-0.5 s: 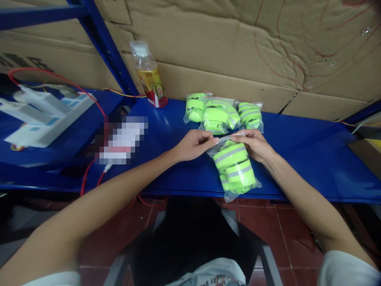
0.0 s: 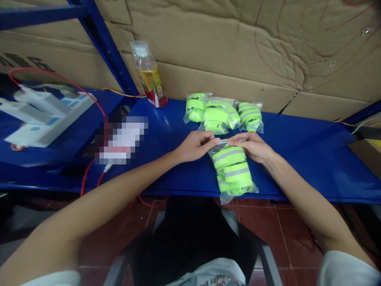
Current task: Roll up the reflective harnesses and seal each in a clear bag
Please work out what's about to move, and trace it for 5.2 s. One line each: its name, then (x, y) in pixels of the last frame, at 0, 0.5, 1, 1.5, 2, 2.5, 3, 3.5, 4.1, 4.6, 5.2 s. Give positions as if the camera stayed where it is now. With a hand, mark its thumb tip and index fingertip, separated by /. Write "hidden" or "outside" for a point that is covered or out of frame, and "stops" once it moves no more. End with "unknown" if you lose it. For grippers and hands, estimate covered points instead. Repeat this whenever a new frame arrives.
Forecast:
clear bag of neon harness with silver stripes: (233, 170) (230, 175) (230, 178) (230, 179) (216, 175) (213, 171) (212, 171) stops
left hand: (220, 141)/(208, 148) (222, 146)/(216, 150) (224, 148)/(212, 154) (221, 142)/(203, 150) (222, 146)/(204, 146) (218, 137)/(205, 143) (219, 138)/(210, 140) (217, 136)/(210, 138) (217, 136)/(209, 138) (217, 136)/(210, 139) (216, 133)/(210, 137)
right hand: (226, 143)/(226, 142) (221, 149)/(220, 146) (221, 151)/(220, 147) (222, 149)/(222, 150) (216, 148)/(219, 153) (214, 146)/(214, 150) (215, 143)/(221, 150) (216, 142)/(226, 147) (215, 141)/(222, 147) (216, 141)/(218, 143) (216, 140)/(218, 143)

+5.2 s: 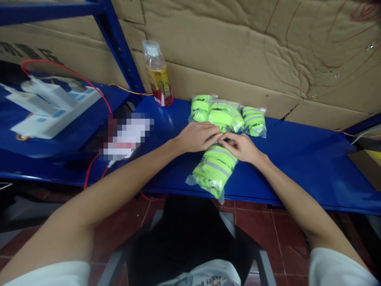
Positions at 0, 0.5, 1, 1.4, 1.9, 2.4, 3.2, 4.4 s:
clear bag of neon harness with silver stripes: (214, 170) (221, 164) (217, 165) (268, 113) (282, 118) (283, 121) (286, 128) (286, 128)
left hand: (220, 135)/(214, 138) (222, 140)/(215, 141) (221, 136)/(213, 138) (208, 121)/(206, 125) (212, 128)/(215, 123) (210, 126)/(210, 114) (215, 122)/(215, 112) (218, 127)/(208, 132)
right hand: (220, 143)/(221, 145) (225, 140)/(222, 138) (222, 141)/(220, 142) (293, 96)/(284, 109) (303, 117)/(300, 118) unknown

